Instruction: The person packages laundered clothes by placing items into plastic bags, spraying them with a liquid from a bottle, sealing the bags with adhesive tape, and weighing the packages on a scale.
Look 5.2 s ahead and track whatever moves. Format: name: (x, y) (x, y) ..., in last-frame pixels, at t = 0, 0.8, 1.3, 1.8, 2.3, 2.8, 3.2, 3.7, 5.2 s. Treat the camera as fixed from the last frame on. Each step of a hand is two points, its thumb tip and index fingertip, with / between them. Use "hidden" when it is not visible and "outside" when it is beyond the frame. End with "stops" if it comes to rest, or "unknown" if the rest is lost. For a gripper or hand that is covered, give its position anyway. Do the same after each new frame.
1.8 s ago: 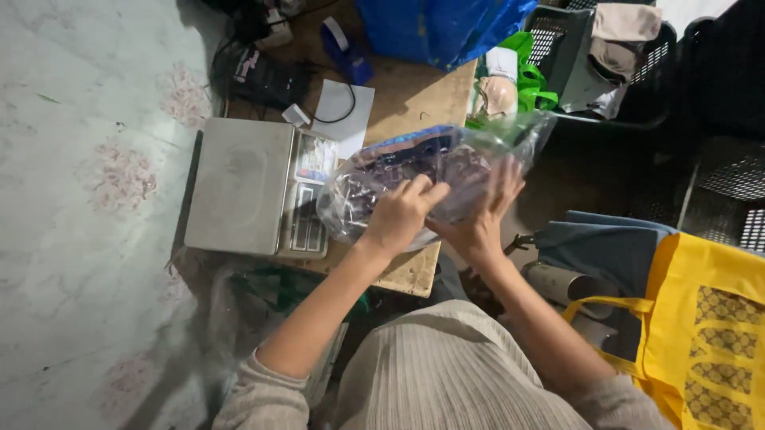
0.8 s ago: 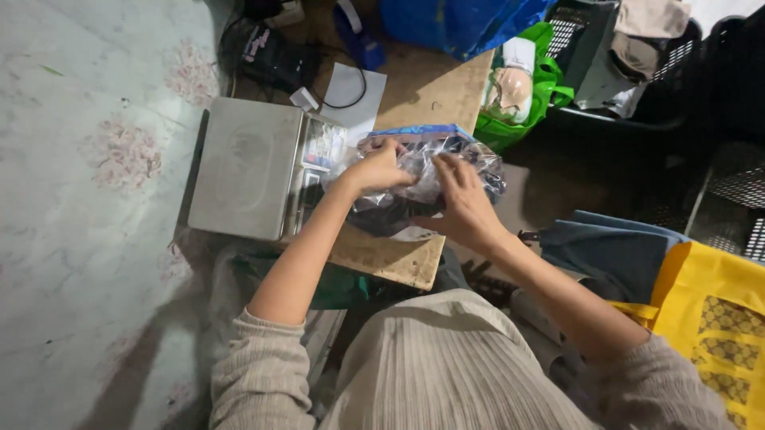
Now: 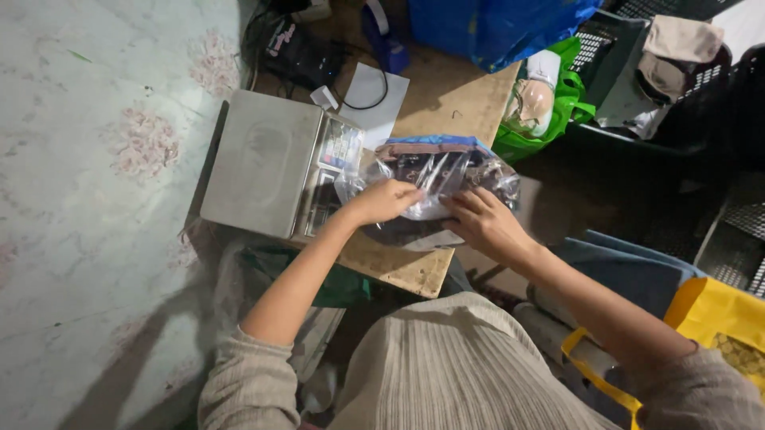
clear plastic bag of folded clothes: (433, 191) (433, 191) (430, 196) (429, 196) (432, 189) (421, 174) (414, 182) (435, 182) (436, 172)
left hand: (424, 195)/(420, 201) (438, 227)/(426, 226) (441, 239)/(440, 232) (434, 234)/(432, 230) (434, 219)/(432, 212) (441, 191)/(430, 196) (440, 189)/(433, 193) (444, 191)/(433, 198) (404, 203)/(391, 211)
right hand: (451, 226)/(446, 202) (424, 62)/(420, 60) (396, 58)/(396, 62) (419, 60)/(413, 60) (434, 74)/(437, 81) (469, 196)/(467, 200) (467, 213)/(461, 167) (480, 158)/(484, 132) (405, 49)/(405, 49)

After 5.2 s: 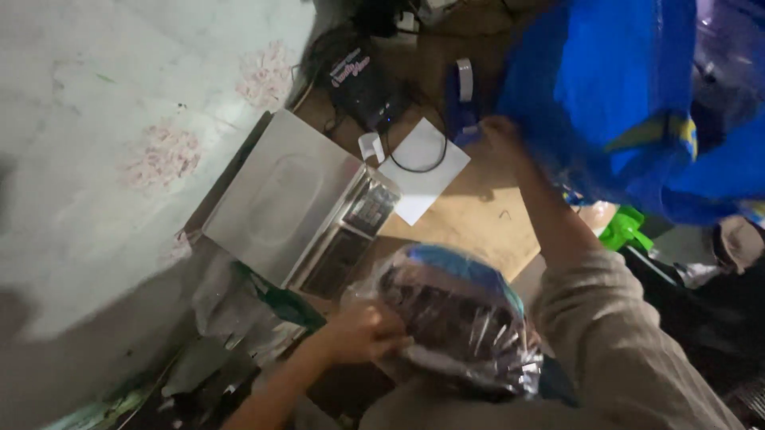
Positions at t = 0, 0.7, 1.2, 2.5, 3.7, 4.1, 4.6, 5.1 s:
clear plastic bag of folded clothes: (452, 320) (444, 310) (452, 323) (445, 351) (468, 352) (456, 354) (467, 347) (461, 335)
left hand: (406, 344)/(389, 340) (410, 337)/(390, 338) (410, 331)/(396, 329) (389, 350)/(390, 333) (409, 357)/(379, 329) (398, 335)/(397, 328) (397, 343)/(388, 323) (395, 342)/(386, 342)
right hand: (477, 120)/(477, 118) (485, 127)/(476, 130) (481, 145)/(491, 144) (473, 286)/(476, 278) (397, 332)/(402, 319) (442, 351)/(455, 344) (403, 360)/(394, 298) (486, 151)/(486, 150)

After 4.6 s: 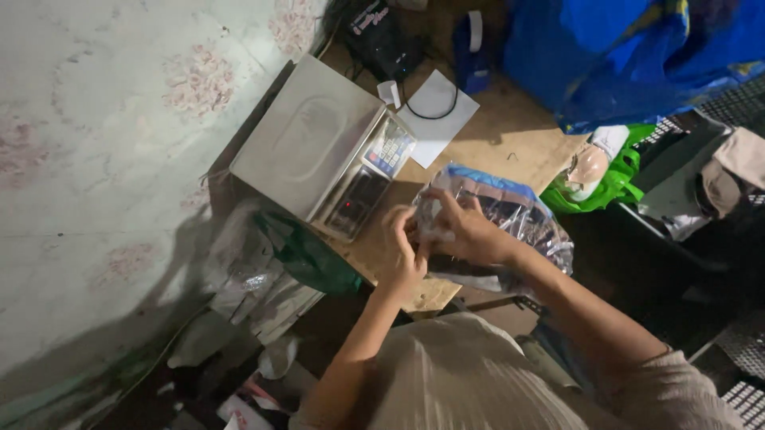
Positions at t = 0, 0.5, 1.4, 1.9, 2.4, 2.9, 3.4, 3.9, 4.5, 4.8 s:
clear plastic bag of folded clothes: (493, 229) (484, 226) (483, 225) (488, 223) (490, 238) (484, 237) (475, 315) (494, 282) (431, 286) (453, 297)
left hand: (426, 237)/(418, 217) (424, 237)/(415, 238) (417, 233)/(417, 243) (421, 226)/(414, 225) (419, 223)/(420, 223) (419, 230)/(413, 235) (383, 253)/(385, 249) (417, 229)/(431, 221) (429, 210)/(431, 202) (452, 205)/(427, 186)
right hand: (433, 249)/(425, 190) (492, 91)/(492, 92) (501, 82)/(489, 82) (477, 87)/(474, 92) (434, 236)/(430, 206) (454, 147)/(463, 104) (511, 272)/(505, 266) (543, 316)/(539, 297) (490, 359)/(494, 336) (453, 241)/(464, 200)

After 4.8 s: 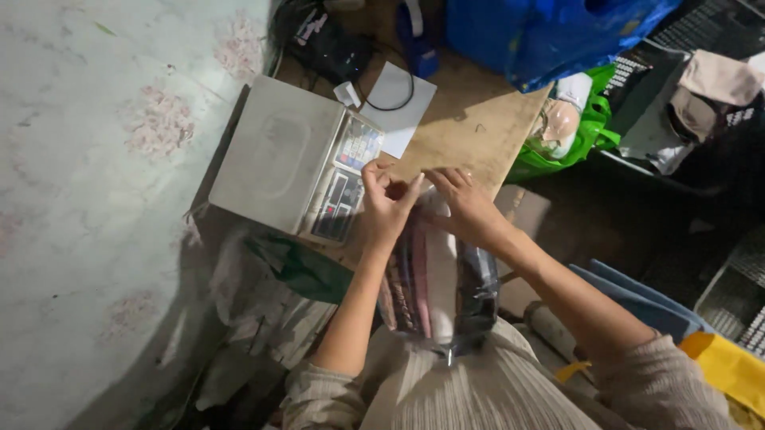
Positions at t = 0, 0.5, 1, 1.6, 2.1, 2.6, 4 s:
clear plastic bag of folded clothes: (439, 269) (446, 260) (452, 250) (449, 225) (449, 209) (454, 216) (439, 257)
left hand: (418, 181)/(392, 169) (433, 188)/(430, 168) (450, 201)/(432, 178) (425, 199)/(419, 200) (427, 190)/(422, 194) (425, 186)/(420, 190) (401, 308)/(418, 315)
right hand: (427, 215)/(427, 173) (451, 185)/(453, 188) (457, 197)/(450, 190) (432, 48)/(435, 51) (436, 77)/(439, 69) (434, 85)/(439, 79) (414, 152)/(403, 174)

